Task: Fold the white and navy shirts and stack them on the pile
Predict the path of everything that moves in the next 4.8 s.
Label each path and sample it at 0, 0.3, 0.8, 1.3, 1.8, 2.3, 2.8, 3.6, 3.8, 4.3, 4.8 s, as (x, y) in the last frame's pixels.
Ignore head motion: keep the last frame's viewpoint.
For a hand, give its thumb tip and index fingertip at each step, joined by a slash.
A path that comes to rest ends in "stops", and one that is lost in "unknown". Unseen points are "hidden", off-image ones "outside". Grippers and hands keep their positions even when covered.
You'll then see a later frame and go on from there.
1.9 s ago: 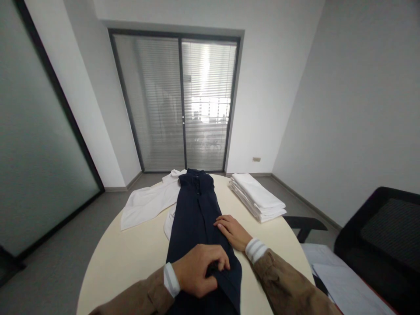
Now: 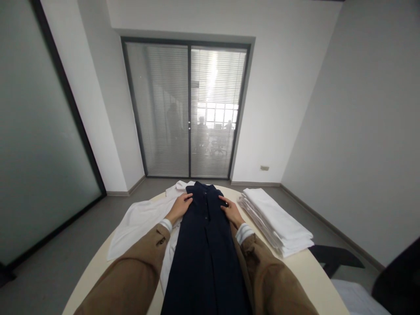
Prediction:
navy shirt: (205, 247) (206, 249) (207, 307) (205, 301) (217, 284) (221, 303) (220, 303) (221, 271) stops
left hand: (193, 199)/(194, 195) (192, 196)/(194, 192) (168, 245)/(165, 258) (178, 255)/(171, 255) (190, 230)/(190, 223) (198, 253)/(197, 240) (189, 276)/(177, 286) (194, 257)/(187, 246) (194, 269)/(190, 246) (207, 287)/(202, 257) (203, 272)/(197, 254)
right hand: (220, 207)/(218, 196) (225, 199)/(224, 195) (252, 285)/(227, 234) (231, 251)/(234, 251) (239, 228)/(238, 225) (243, 252)/(249, 249) (250, 284)/(262, 279) (242, 246)/(255, 261) (245, 262)/(267, 278) (252, 298)/(241, 261) (255, 300)/(239, 241)

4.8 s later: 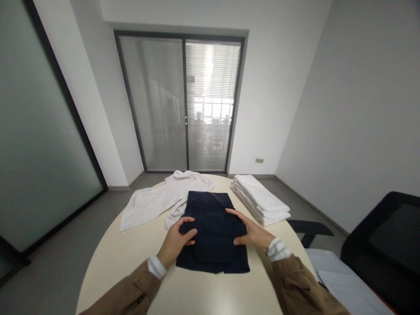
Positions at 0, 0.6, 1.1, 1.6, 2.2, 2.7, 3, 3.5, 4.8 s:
navy shirt: (212, 232) (212, 231) (211, 232) (211, 231) (212, 239) (212, 239) (212, 240) (213, 245) (213, 238)
left hand: (198, 230)/(193, 221) (196, 230)/(192, 221) (190, 250)/(189, 239) (208, 263)/(213, 235) (196, 228)/(196, 216) unknown
right hand: (236, 245)/(227, 210) (235, 239)/(231, 218) (241, 255)/(231, 249) (215, 246)/(210, 224) (216, 246)/(211, 224) (229, 212)/(230, 210) (228, 210)/(230, 211) (229, 216)/(226, 204) unknown

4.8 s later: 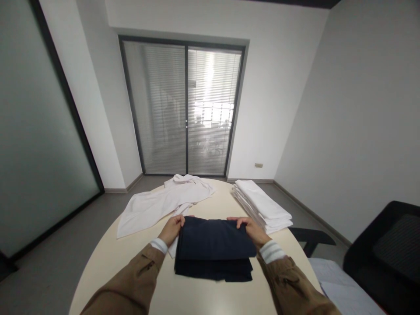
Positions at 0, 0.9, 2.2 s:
left hand: (185, 225)/(182, 226) (209, 248)/(204, 226) (196, 226)/(193, 214)

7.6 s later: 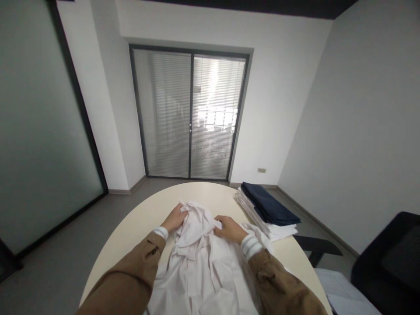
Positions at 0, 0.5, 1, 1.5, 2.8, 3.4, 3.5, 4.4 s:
white shirt: (199, 261) (193, 259) (195, 253) (199, 254) (194, 258) (197, 255) stops
left hand: (187, 211)/(187, 210) (163, 198)/(171, 212) unknown
right hand: (216, 231)/(213, 226) (208, 233)/(210, 236) (210, 214)/(208, 207) (227, 197)/(227, 195) (218, 237)/(214, 222) (215, 244)/(217, 226) (216, 244)/(218, 225) (266, 255)/(271, 247)

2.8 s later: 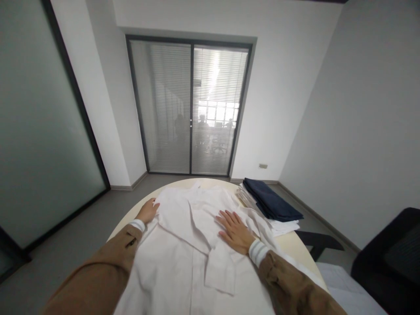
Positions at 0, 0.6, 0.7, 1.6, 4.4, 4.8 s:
right hand: (221, 233)/(217, 219) (217, 241)/(220, 222) (219, 241)/(220, 222) (268, 251)/(274, 243) (231, 202)/(232, 191) (215, 223)/(222, 211)

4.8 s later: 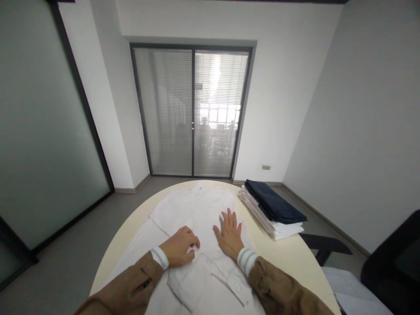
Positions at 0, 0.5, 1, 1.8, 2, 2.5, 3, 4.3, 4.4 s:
white shirt: (202, 249) (208, 251) (207, 249) (201, 245) (200, 244) (203, 247) (202, 244) (203, 239) (203, 239)
left hand: (192, 253)/(200, 251) (201, 251)/(190, 267) (183, 250)/(187, 228) (181, 215)/(184, 203) (185, 210)/(182, 212) (190, 204)/(189, 200) (190, 200)/(190, 201) (195, 214)/(195, 205) (192, 210)/(191, 202)
right hand: (216, 224)/(223, 212) (229, 223)/(231, 212) (225, 232)/(228, 216) (220, 205)/(222, 193) (216, 207)/(218, 198) (223, 206)/(228, 205) (226, 191)/(226, 191) (221, 193)/(221, 186) (222, 195)/(226, 188)

